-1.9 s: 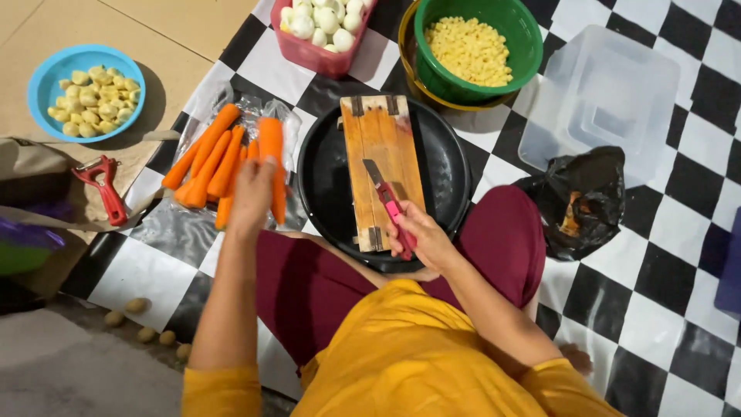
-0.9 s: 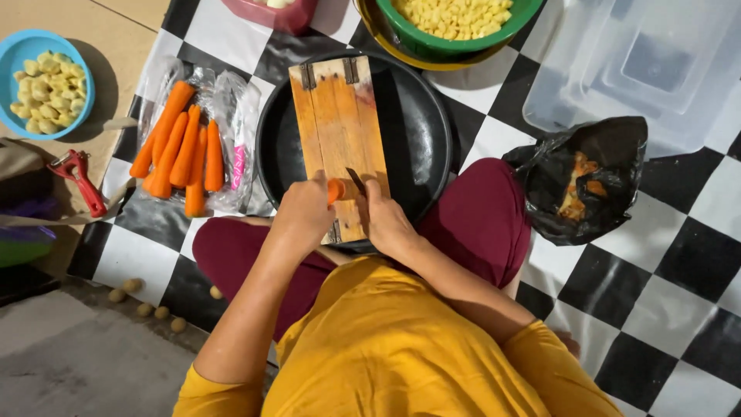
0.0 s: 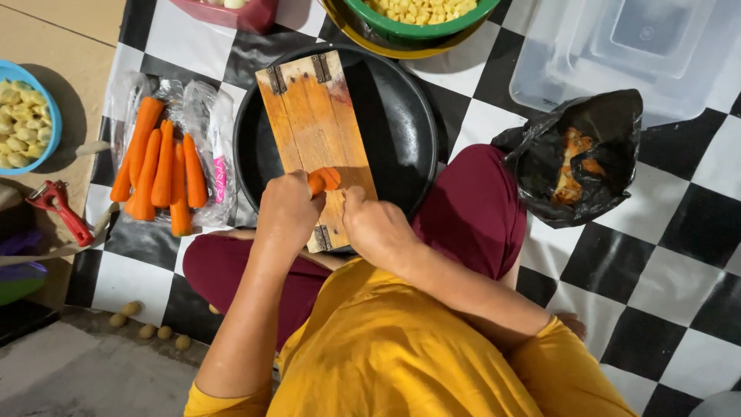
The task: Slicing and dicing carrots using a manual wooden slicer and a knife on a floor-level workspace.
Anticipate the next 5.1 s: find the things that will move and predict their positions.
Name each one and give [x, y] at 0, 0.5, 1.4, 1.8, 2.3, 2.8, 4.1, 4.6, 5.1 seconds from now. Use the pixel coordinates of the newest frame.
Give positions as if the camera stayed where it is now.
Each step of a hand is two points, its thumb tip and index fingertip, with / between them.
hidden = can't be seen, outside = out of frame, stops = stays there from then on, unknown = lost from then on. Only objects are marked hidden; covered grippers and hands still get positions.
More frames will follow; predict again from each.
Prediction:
knife with pink handle: [343, 197] [322, 195] hidden hidden hidden hidden hidden hidden hidden
right hand: [350, 213]/[357, 201] [343, 213]/[342, 211] [342, 207]/[347, 204] [350, 214]/[351, 197] [336, 182]/[348, 205] [350, 208]/[350, 192] [338, 217]/[344, 200] [338, 217]/[343, 212] [350, 208]/[348, 200]

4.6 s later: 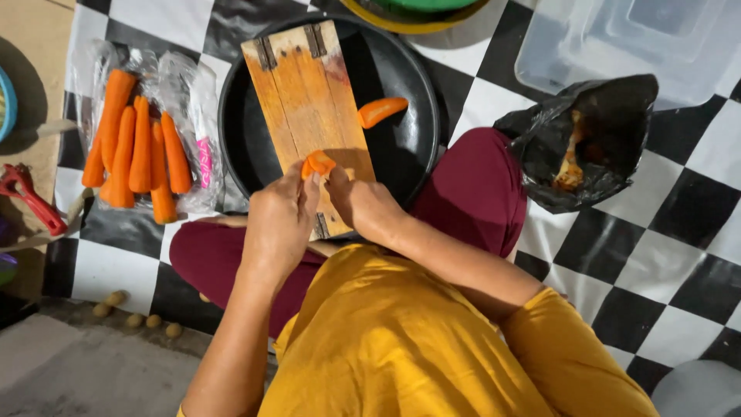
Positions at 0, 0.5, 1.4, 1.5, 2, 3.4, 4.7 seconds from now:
knife with pink handle: hidden hidden hidden hidden [332, 173] hidden [305, 187]
peeled carrot: [316, 166] [314, 164] [292, 133] [297, 136] [284, 175] [303, 190] [306, 181]
left hand: [320, 173]/[307, 160] [316, 171]/[306, 160] [271, 104]/[261, 99] [279, 113]/[269, 105] [267, 188]/[274, 163] [296, 203]/[291, 174] [293, 186]/[298, 167]
right hand: [334, 197]/[339, 192] [345, 185]/[343, 178] [338, 174]/[344, 186] [339, 182]/[347, 174] [355, 201]/[353, 186] [330, 220]/[329, 203] [328, 211]/[331, 211]

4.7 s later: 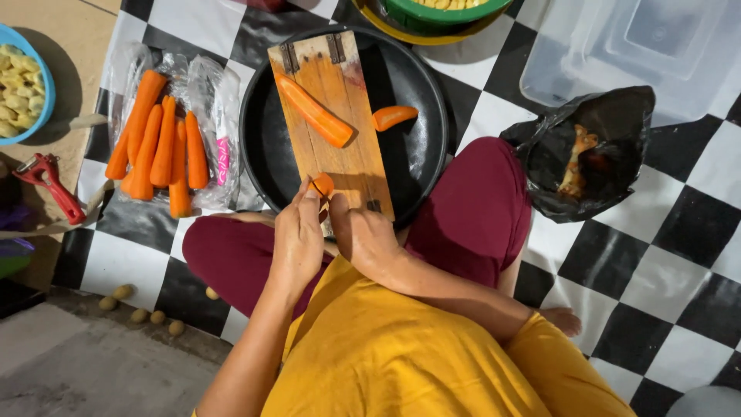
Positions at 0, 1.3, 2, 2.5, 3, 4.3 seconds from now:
knife with pink handle: [318, 192] hidden hidden hidden [338, 187] [371, 176]
peeled carrot: [322, 185] [326, 176] [320, 180] [318, 179] [244, 130] [266, 162]
thick carrot half: [316, 112] [316, 112] [316, 112] [316, 112] [316, 112] [328, 190]
left hand: [311, 189]/[314, 172] [340, 183]/[331, 168] [328, 188]/[317, 172] [319, 183]/[305, 167] [234, 137]/[224, 130] [330, 198]/[322, 180]
right hand: [339, 217]/[342, 218] [342, 196]/[345, 194] [338, 204]/[343, 202] [341, 202]/[343, 202] [339, 201]/[353, 198] [372, 184]/[379, 175]

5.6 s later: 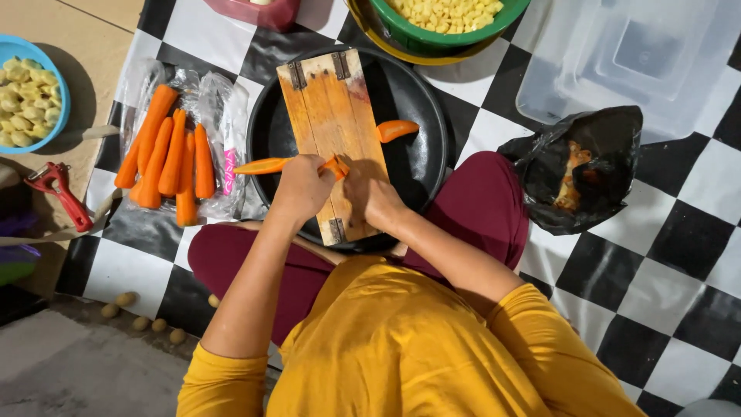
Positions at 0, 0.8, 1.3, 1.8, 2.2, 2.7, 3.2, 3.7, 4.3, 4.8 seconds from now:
knife with pink handle: hidden [352, 182] [399, 194] [383, 180] [364, 166] [347, 149] [349, 155] [369, 181] [391, 181] [373, 164]
thick carrot half: [335, 168] [283, 159] hidden hidden hidden hidden hidden hidden hidden hidden
small carrot slice: hidden [355, 160] [366, 158] [354, 151] [353, 154] [344, 147] [348, 154] [347, 152] [361, 149] [347, 147]
left hand: [327, 176]/[330, 179] [274, 181]/[275, 177] [364, 174]/[358, 151] [336, 156]/[335, 154] [342, 142]/[337, 139] [336, 146]/[335, 143] [337, 145]/[336, 142] [334, 142]/[334, 144] [357, 145]/[355, 142] [352, 160]/[335, 141]
right hand: [340, 200]/[349, 194] [346, 195]/[360, 192] [392, 198]/[389, 195] [385, 195]/[387, 199] [362, 175]/[374, 181] [355, 159]/[363, 162] [360, 170]/[365, 176] [381, 202]/[385, 204] [393, 194]/[405, 204] [369, 182]/[380, 187]

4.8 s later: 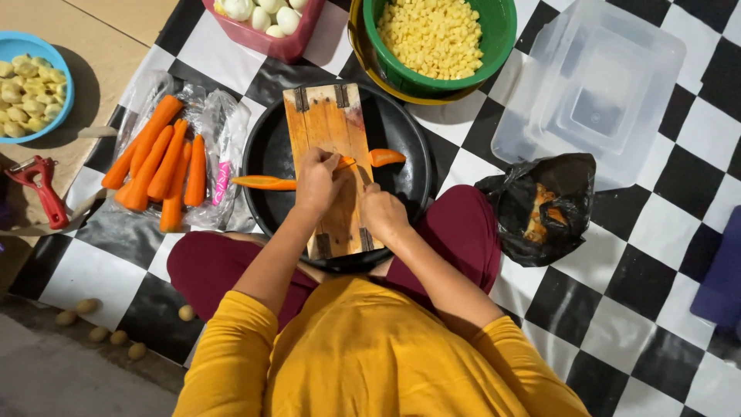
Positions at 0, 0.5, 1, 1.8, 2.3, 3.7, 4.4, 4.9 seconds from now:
knife with pink handle: [367, 180] [364, 180] [366, 185] [347, 169] [342, 167] [347, 182] [340, 182] [366, 226]
left hand: [348, 175]/[334, 156] [336, 167]/[335, 163] [342, 169]/[336, 160] [340, 176]/[334, 167] [335, 161]/[327, 163] [325, 174]/[323, 172] [317, 172]/[320, 170] [337, 142]/[342, 140]
right hand: [362, 194]/[371, 201] [365, 195]/[373, 202] [374, 200]/[376, 206] [354, 178]/[356, 186] [351, 182]/[351, 188] [356, 196]/[360, 200] [347, 198]/[348, 203] [368, 242]/[377, 239]

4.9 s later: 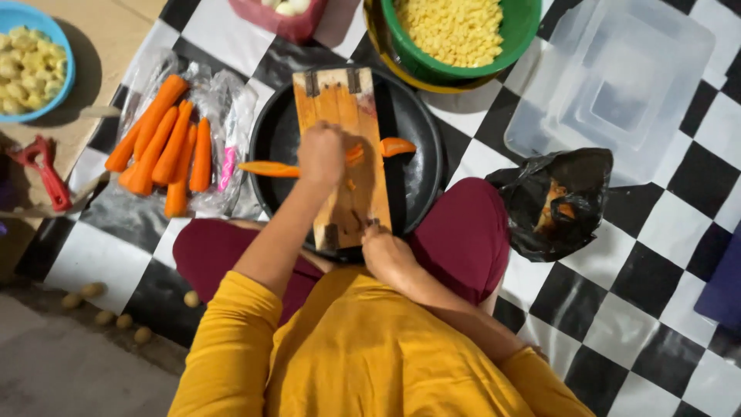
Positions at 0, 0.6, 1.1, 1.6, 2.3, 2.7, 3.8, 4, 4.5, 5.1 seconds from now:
knife with pink handle: [362, 225] [331, 192] [350, 209] [362, 169] [369, 204] [352, 168] [349, 164] [333, 150] [313, 151] [351, 199]
long carrot slice: [397, 146] [383, 104] [306, 134] [294, 154] [322, 168] [329, 169] [326, 168] [321, 165] [311, 159] [327, 169]
left hand: [335, 138]/[339, 136] [375, 117]/[374, 110] [307, 141]/[307, 124] [296, 161]/[291, 141] [318, 168]/[305, 140] [326, 170]/[311, 139] [322, 169]/[311, 140] [321, 168]/[311, 141] [311, 150]/[310, 144] [320, 170]/[309, 146]
right hand: [365, 241]/[374, 238] [339, 223]/[339, 209] [358, 227]/[363, 224] [360, 181]/[363, 192] [363, 181]/[365, 219] [352, 178]/[355, 187] [335, 179]/[349, 176] [334, 162]/[343, 161] [325, 165]/[326, 166] [354, 216]/[358, 217]

